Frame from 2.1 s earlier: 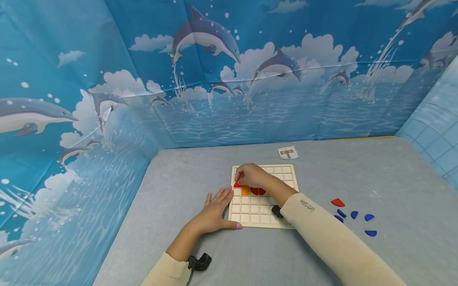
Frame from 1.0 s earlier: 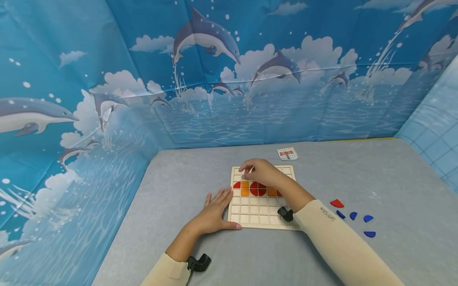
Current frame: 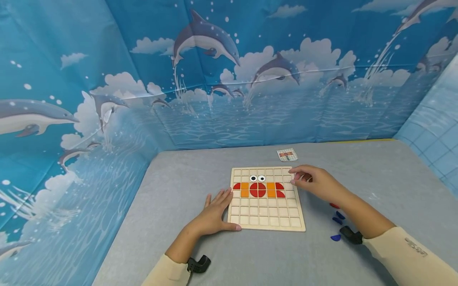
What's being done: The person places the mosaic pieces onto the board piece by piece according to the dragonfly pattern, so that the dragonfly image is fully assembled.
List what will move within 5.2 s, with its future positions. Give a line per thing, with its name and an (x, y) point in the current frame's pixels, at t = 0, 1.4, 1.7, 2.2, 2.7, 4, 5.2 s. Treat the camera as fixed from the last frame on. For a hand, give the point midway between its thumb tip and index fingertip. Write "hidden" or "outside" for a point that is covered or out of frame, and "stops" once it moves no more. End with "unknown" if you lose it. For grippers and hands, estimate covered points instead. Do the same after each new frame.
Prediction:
red quarter-circle mosaic piece: (334, 206) (334, 206) (336, 204) (332, 199) (310, 195) (250, 193) (235, 194)
right hand: (297, 178) (342, 206) (342, 206) (336, 202) (313, 196) (258, 192) (244, 192)

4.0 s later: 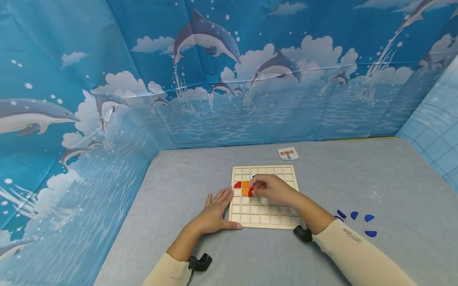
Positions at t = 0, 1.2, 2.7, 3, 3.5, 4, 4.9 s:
red quarter-circle mosaic piece: (250, 191) (236, 192) stops
right hand: (258, 190) (245, 191) (252, 178) (264, 175) (291, 173) (323, 178) (345, 211)

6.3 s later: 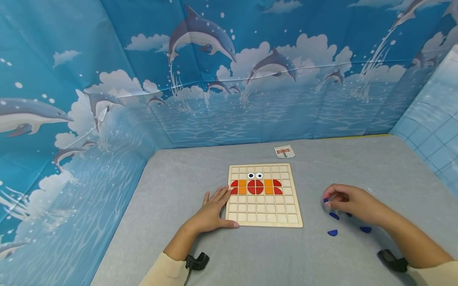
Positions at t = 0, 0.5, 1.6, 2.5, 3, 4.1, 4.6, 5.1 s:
blue semicircle mosaic piece: (326, 200) (303, 194) (262, 194) (253, 196) stops
right hand: (331, 202) (309, 194) (269, 193) (260, 195) (260, 197) (260, 197) (263, 183) (286, 181)

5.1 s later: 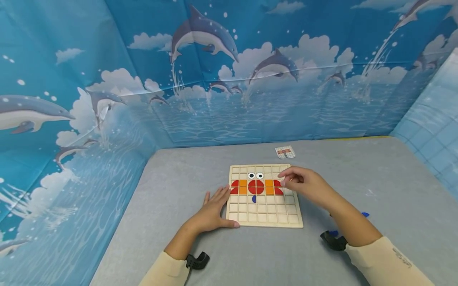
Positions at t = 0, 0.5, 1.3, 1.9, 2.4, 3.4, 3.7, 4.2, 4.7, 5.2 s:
blue semicircle mosaic piece: (334, 233) (334, 233) (334, 233) (333, 234) (331, 232) (294, 205) (282, 201) (265, 197) (262, 198) (260, 198)
right hand: (287, 181) (321, 195) (336, 224) (337, 234) (337, 232) (299, 204) (286, 201) (273, 197) (269, 196) (268, 197)

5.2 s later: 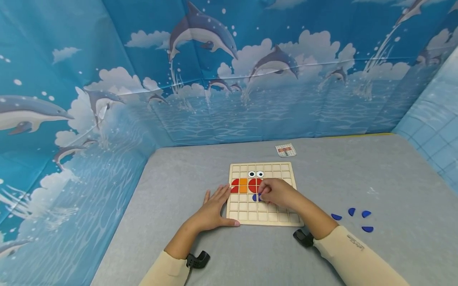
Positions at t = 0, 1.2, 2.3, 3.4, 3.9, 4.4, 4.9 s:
right hand: (268, 196) (267, 196) (268, 196) (280, 171) (309, 177) (332, 194) (341, 214)

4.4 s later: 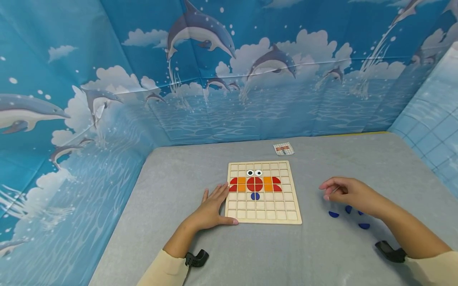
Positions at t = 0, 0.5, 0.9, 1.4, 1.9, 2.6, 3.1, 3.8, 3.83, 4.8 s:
blue semicircle mosaic piece: (333, 214) (333, 214) (333, 214) (334, 214) (330, 210) (295, 201) (271, 200) (252, 198) (251, 199) (253, 205)
right hand: (330, 192) (338, 212) (338, 215) (339, 216) (336, 212) (302, 202) (277, 199) (259, 197) (258, 197) (259, 204)

